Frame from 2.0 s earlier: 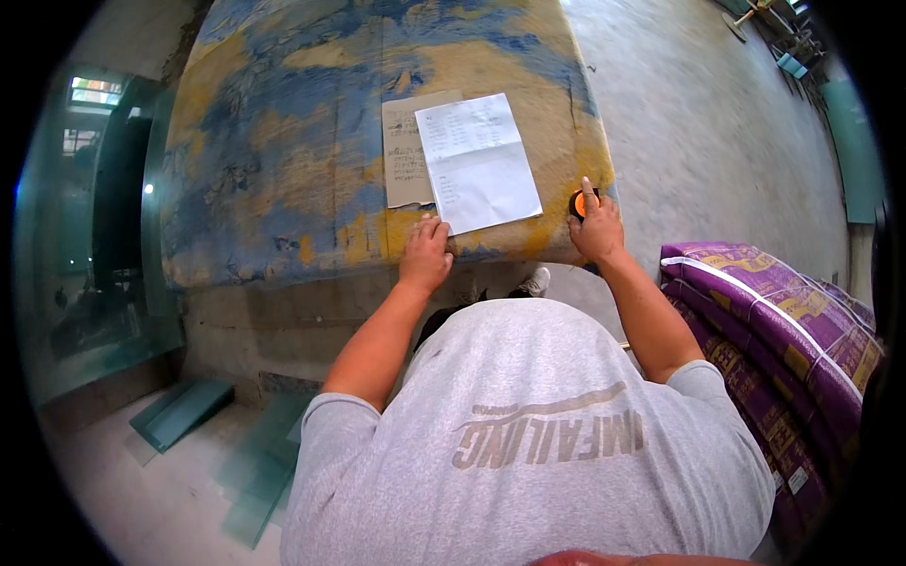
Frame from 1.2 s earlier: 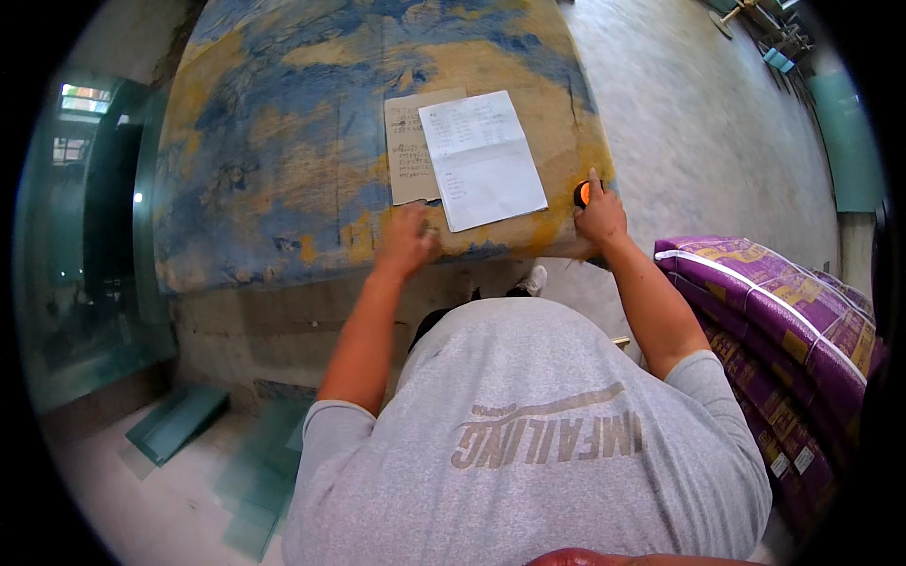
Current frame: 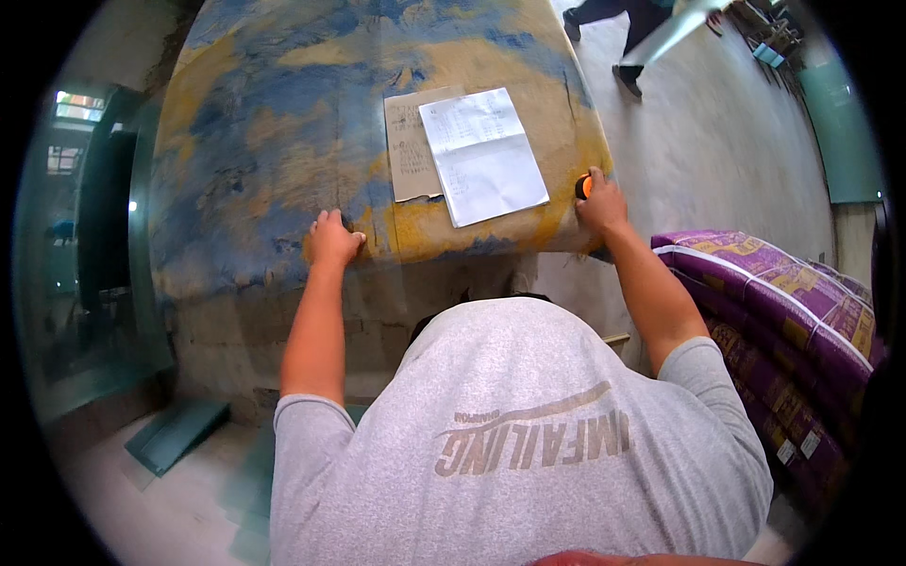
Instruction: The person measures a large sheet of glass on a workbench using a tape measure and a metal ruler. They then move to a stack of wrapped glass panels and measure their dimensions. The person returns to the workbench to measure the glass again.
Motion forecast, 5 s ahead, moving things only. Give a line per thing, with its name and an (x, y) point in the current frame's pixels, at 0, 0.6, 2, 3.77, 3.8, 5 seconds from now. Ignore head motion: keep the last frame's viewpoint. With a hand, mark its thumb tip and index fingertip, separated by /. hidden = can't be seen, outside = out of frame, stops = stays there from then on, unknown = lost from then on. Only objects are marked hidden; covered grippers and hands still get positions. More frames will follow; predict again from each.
orange and black tape measure: (586, 187) (507, 289) (421, 294) (523, 228) (524, 229) (513, 228)
left hand: (360, 236)/(335, 209) (495, 254)/(518, 262) (391, 271)/(399, 266) (367, 306)/(330, 289) (367, 307)/(331, 290) (360, 312)/(326, 294)
right hand: (581, 201)/(595, 169) (520, 286)/(499, 271) (409, 297)/(397, 270) (514, 230)/(524, 226) (512, 229)/(525, 226) (506, 231)/(510, 224)

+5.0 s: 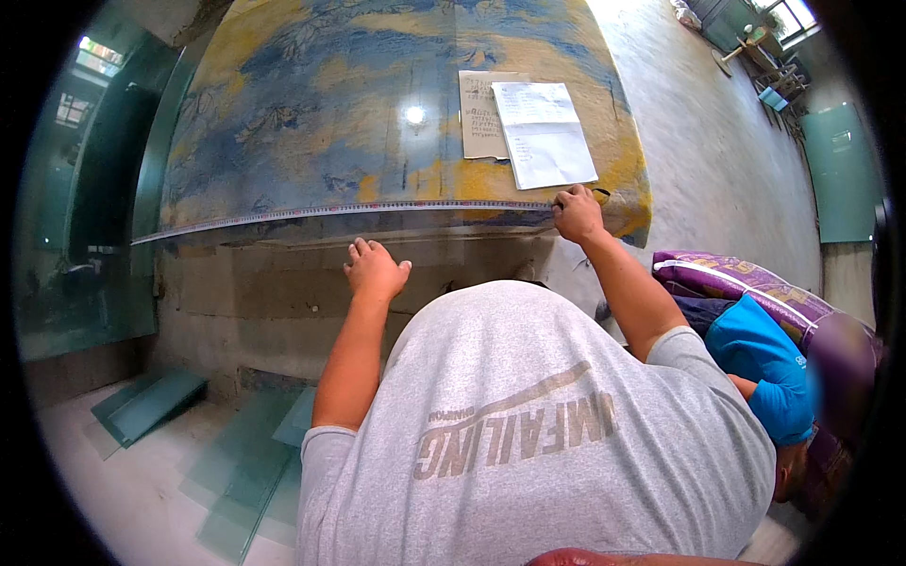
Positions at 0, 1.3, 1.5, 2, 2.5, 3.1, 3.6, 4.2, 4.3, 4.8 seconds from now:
orange and black tape measure: (563, 207) (561, 200) (560, 200) (562, 197) (560, 196) (585, 234) (566, 215) (562, 209) (563, 207) (557, 211)
left hand: (406, 265)/(370, 242) (481, 486)/(451, 471) (581, 449)/(552, 438) (615, 437)/(592, 423) (581, 480)/(559, 466) (457, 342)/(453, 347) (488, 363)/(485, 361) (503, 361)/(495, 356) (501, 359)/(492, 354) (477, 379)/(466, 375)
right hand: (558, 208)/(560, 203) (552, 212)/(553, 204) (552, 214)/(552, 205) (552, 217)/(551, 205) (553, 214)/(551, 204) (572, 222)/(573, 216) (561, 214)/(558, 206) stops

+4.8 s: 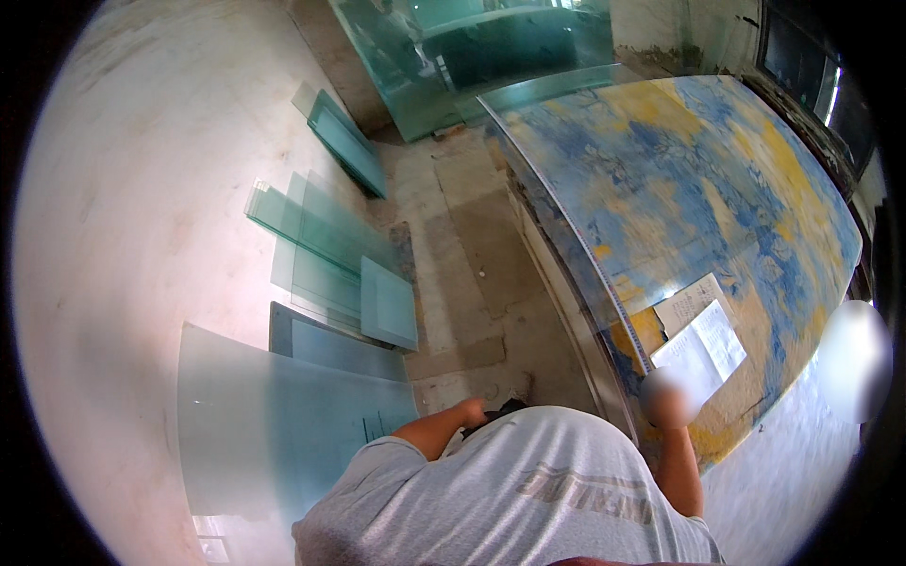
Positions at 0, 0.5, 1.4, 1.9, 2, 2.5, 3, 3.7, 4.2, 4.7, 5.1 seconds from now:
orange and black tape measure: (657, 393) (659, 397) (655, 403) (656, 404) (656, 404) (656, 403) (656, 402) (655, 396) (652, 402) (650, 409) (646, 414)
left hand: (485, 418)/(484, 410) (492, 416)/(485, 410) (491, 409)/(482, 408) (491, 411)/(483, 411) (492, 411)/(484, 412) (488, 414)/(483, 411) (487, 413)/(481, 411) (490, 410)/(482, 408) (531, 372)/(522, 369) (583, 306)/(586, 288) (573, 317)/(580, 303)
right hand: (658, 391)/(660, 390) (658, 397)/(660, 397) (657, 395)/(658, 400) (660, 393)/(661, 396) (661, 393)/(662, 396) (661, 392)/(661, 395) (658, 391)/(660, 393) (656, 394)/(658, 393) (654, 399)/(656, 403) stops

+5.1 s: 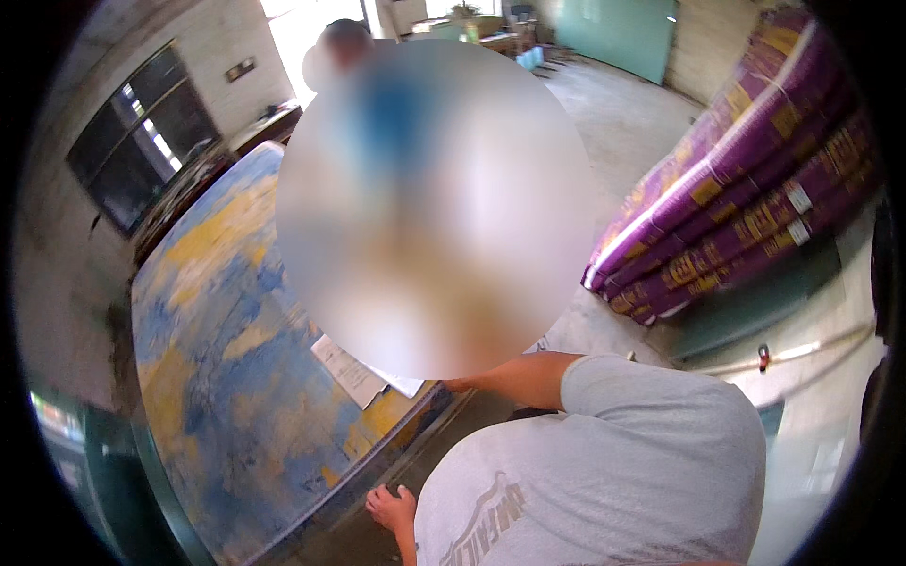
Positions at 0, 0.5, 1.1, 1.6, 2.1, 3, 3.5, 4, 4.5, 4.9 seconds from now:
orange and black tape measure: (457, 376) (468, 380) (457, 369) (455, 369) (459, 374) (413, 484) (389, 532) outside outside outside
left hand: (401, 489)/(385, 487) (393, 482)/(382, 483) (446, 519)/(441, 522) (556, 516)/(561, 517) (521, 531)/(524, 535) (552, 553)/(553, 555) outside outside outside outside
right hand: (449, 378)/(448, 372) (461, 382)/(459, 378) (455, 376)/(454, 370) (444, 379)/(448, 378) (446, 387)/(452, 389) (395, 497)/(402, 498) (368, 545)/(376, 546) outside outside outside

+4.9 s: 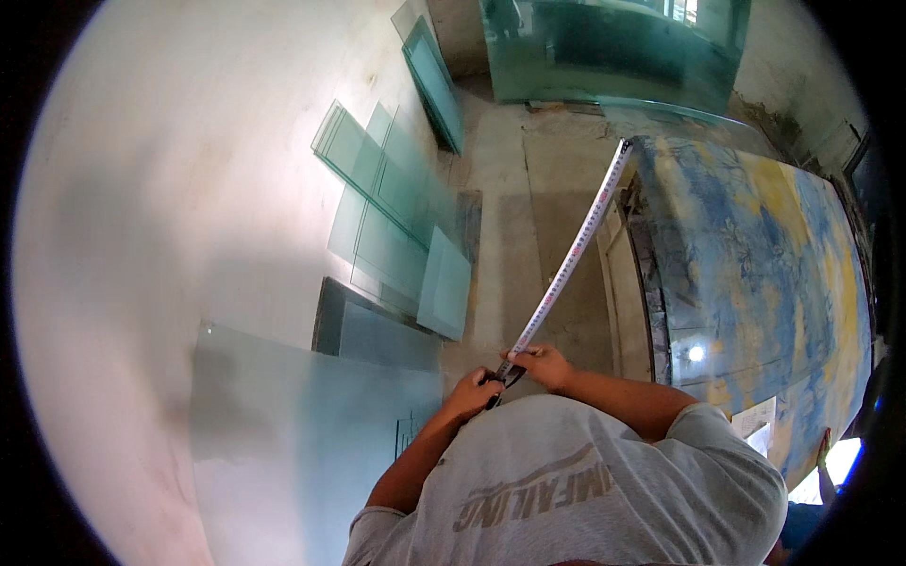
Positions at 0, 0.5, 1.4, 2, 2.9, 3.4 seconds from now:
orange and black tape measure: (494, 383) (486, 371) (476, 381) (485, 375) (467, 408) (472, 413)
left hand: (501, 384)/(495, 383) (495, 365)/(492, 371) (476, 381)/(469, 383) (492, 376)/(485, 375) (477, 409)/(470, 409) (480, 414)/(475, 412)
right hand: (512, 358)/(507, 359) (505, 336)/(500, 338) (502, 294)/(498, 301) (550, 277)/(543, 283) (496, 312)/(498, 325) (494, 329)/(499, 336)

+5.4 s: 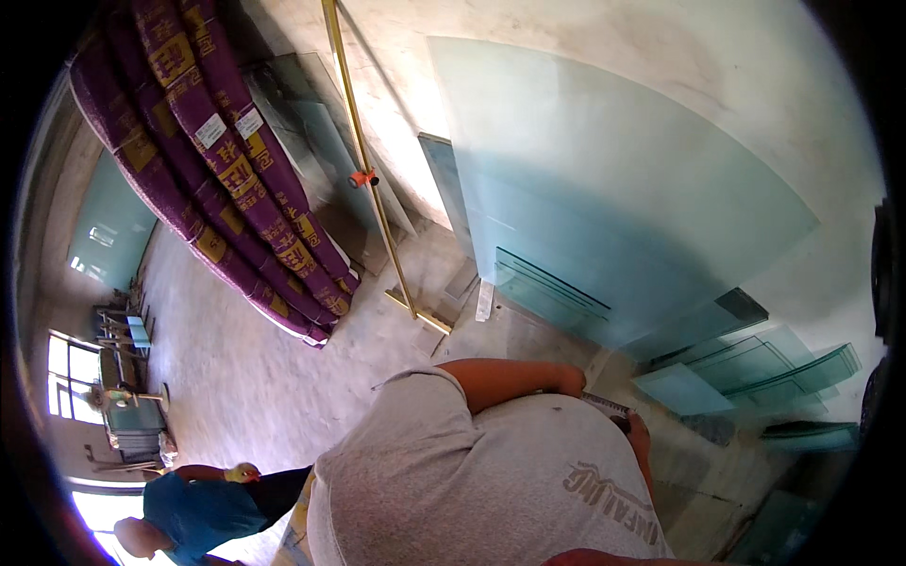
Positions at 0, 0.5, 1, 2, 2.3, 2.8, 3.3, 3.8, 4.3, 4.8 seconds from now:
orange and black tape measure: (578, 392) (573, 394) (486, 401) (325, 392) (305, 391) (254, 390) (220, 387) (178, 352) (178, 336) (174, 298)
left hand: (576, 402)/(573, 394) (569, 400)/(565, 391) (517, 385)/(514, 380) (337, 388)/(343, 389) (317, 382)/(323, 385) (267, 387)/(274, 390) (223, 386)/(228, 385) (184, 353)/(189, 354) (178, 333)/(180, 335) (174, 297)/(175, 299)
right hand: (632, 412)/(619, 417) (620, 411)/(619, 409) (562, 389)/(563, 386) (324, 327)/(333, 331) (281, 327)/(288, 330) (251, 352)/(261, 350) (208, 352)/(216, 354) (176, 318)/(180, 319) (187, 272)/(188, 276) (188, 244)/(189, 246)

